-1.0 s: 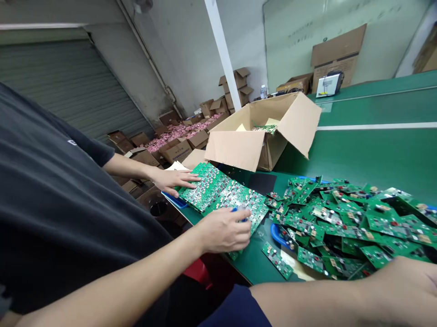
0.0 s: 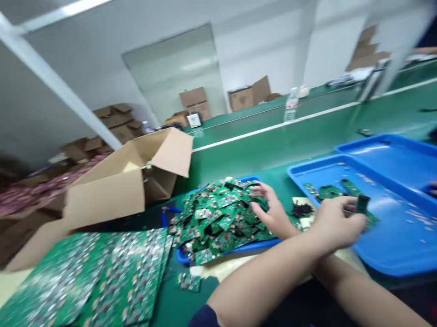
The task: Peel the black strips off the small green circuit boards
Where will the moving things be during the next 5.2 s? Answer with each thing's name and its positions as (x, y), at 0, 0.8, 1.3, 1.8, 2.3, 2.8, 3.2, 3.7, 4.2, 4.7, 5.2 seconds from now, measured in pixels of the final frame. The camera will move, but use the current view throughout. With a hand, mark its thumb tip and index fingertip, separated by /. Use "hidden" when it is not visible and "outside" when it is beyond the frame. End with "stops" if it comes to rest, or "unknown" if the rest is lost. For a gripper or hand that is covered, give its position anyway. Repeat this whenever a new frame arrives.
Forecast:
small green circuit board: hidden hidden hidden (236, 203) (239, 208) (239, 213) (234, 208) (228, 205) (231, 217) (232, 218) (239, 210)
thin black strip: (251, 184) (267, 180) (268, 181) (265, 185) (258, 192) (262, 183) (260, 185) (261, 187) (250, 201) (251, 203) (252, 205)
left hand: (372, 221)/(384, 213) (399, 244)/(390, 225) (241, 204)/(234, 196) (231, 190)/(245, 195) (248, 210)/(247, 203) (242, 214)/(234, 208) (235, 205)/(237, 196) (233, 205)/(238, 201) (245, 216)/(243, 223) (248, 219)/(243, 227) (248, 212)/(251, 214)
right hand: (256, 203)/(257, 184) (265, 196)/(268, 178) (268, 197)/(273, 178) (265, 199)/(268, 183) (260, 208)/(260, 188) (268, 196)/(270, 179) (262, 200)/(266, 178) (262, 207)/(262, 188) (259, 230)/(250, 205) (283, 225)/(254, 199) (257, 209)/(255, 210)

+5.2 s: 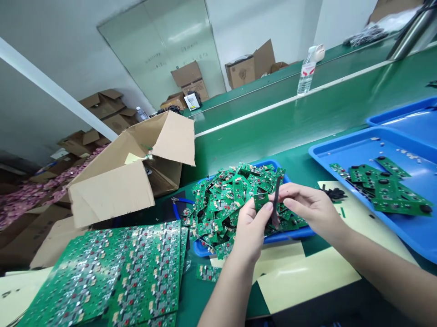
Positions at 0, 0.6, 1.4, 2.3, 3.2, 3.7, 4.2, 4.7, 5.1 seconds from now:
small green circuit board: (261, 202) (254, 209) (271, 208) (268, 207) (264, 190) (278, 202) (278, 209) (278, 205) (279, 201)
thin black strip: (277, 195) (294, 203) (279, 202) (279, 200) (265, 181) (301, 188) (322, 239) (313, 229) (284, 201)
left hand: (275, 204)/(275, 206) (258, 198)/(271, 201) (270, 205)/(282, 197) (263, 197)/(274, 213) (264, 203)/(270, 186) (280, 210)/(280, 190) (270, 212)/(277, 199) (283, 216)/(278, 193) (281, 211)/(281, 193)
right hand: (285, 200)/(281, 201) (296, 195)/(290, 200) (280, 210)/(281, 220) (280, 202)/(281, 176) (296, 191)/(304, 160) (289, 203)/(285, 206) (293, 201)/(283, 209) (286, 212)/(294, 227) (283, 200)/(283, 206)

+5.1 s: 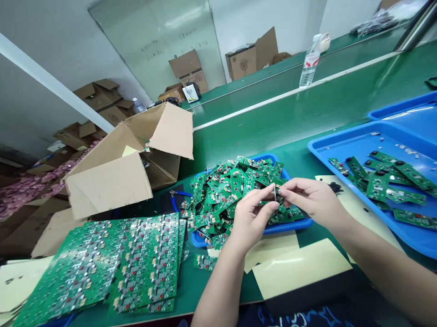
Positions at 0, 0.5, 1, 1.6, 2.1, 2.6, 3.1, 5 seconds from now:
thin black strip: (280, 194) (275, 190) (283, 194) (271, 178) (296, 182) (288, 206) (308, 214) hidden
left hand: (277, 204)/(278, 186) (273, 199)/(270, 181) (281, 206)/(290, 203) (270, 202)/(271, 185) (277, 205)/(280, 188) (269, 203)/(279, 192) (277, 206)/(282, 188) (233, 200)/(235, 201)
right hand: (279, 193)/(279, 199) (279, 192)/(270, 170) (290, 187)/(283, 188) (310, 180)/(310, 163) (288, 196)/(285, 199) (286, 197)/(288, 211) (286, 204)/(292, 213) unknown

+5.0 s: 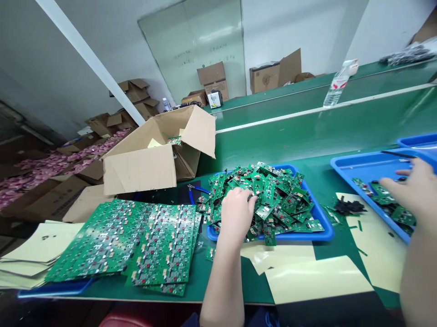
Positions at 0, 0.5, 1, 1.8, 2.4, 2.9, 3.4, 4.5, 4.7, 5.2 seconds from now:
small green circuit board: hidden (286, 197) (280, 191) (289, 202) (291, 200) (288, 196) (292, 199) (290, 196) (290, 194) (297, 196)
thin black strip: hidden (295, 168) (305, 173) (302, 194) (305, 196) (300, 195) (296, 196) (298, 192) (301, 192) (309, 190)
left hand: (255, 197)/(256, 199) (290, 202)/(290, 196) (281, 190)/(272, 196) (306, 205)/(294, 210) (305, 199)/(298, 209) (290, 194)/(298, 191) (294, 199)/(305, 196) (291, 191)/(300, 209) (292, 193)/(300, 211) (305, 204)/(306, 225)

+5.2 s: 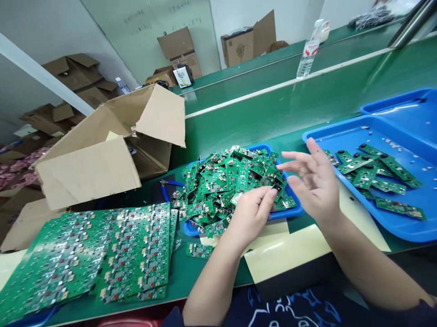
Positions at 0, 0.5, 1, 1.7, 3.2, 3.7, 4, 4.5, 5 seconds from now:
small green circuit board: (265, 183) (272, 183) (271, 184) (269, 183) (270, 184) (274, 192) (279, 189) (273, 183) (277, 192)
thin black strip: (276, 176) (284, 173) (287, 178) (278, 194) (274, 185) (277, 184) (297, 187) (290, 196) (281, 185)
left hand: (273, 192)/(275, 211) (273, 193)/(276, 174) (270, 191)/(272, 172) (268, 191)/(268, 172) (275, 192)/(271, 178) (279, 197)/(277, 185) (283, 198)/(279, 181) (275, 193)/(269, 175) (284, 203)/(280, 187)
right hand: (288, 178)/(295, 150) (282, 186)/(280, 189) (284, 189)/(280, 190) (281, 194)/(283, 204) (275, 191)/(281, 202) (277, 189)/(284, 198) (296, 182)/(301, 195) (286, 191)/(292, 200) (278, 189)/(284, 198)

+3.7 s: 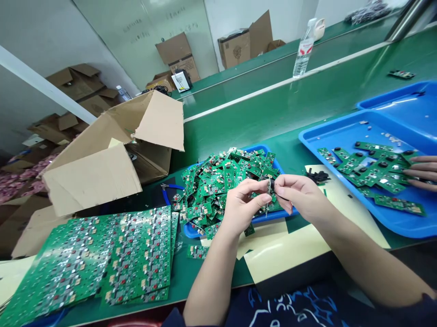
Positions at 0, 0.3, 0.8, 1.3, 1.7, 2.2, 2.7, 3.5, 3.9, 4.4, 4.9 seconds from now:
small green circuit board: (269, 193) (274, 189) (267, 184) (272, 193) (271, 202) (264, 203) (276, 196) (275, 194) (262, 183) (269, 187) (268, 185)
thin black strip: (272, 184) (290, 187) (283, 196) (276, 185) (274, 184) (266, 185) (281, 182) (285, 179) (273, 179) (278, 188) (273, 180)
left hand: (273, 198)/(271, 185) (278, 199)/(274, 182) (270, 194)/(264, 177) (278, 204)/(274, 188) (273, 198)/(280, 194) (265, 200)/(273, 196) (278, 208)/(277, 190) (274, 205)/(277, 191) (266, 190)/(264, 178) (270, 196)/(271, 178) (270, 194)/(266, 179)
right hand: (272, 190)/(280, 198) (288, 183)/(294, 195) (279, 191)/(286, 200) (272, 189)/(280, 198) (276, 186)/(282, 190) (287, 176)/(285, 171) (278, 182)/(282, 191) (284, 184)/(285, 190) (284, 190)/(281, 187) (280, 190)/(285, 200) (273, 192)/(272, 188)

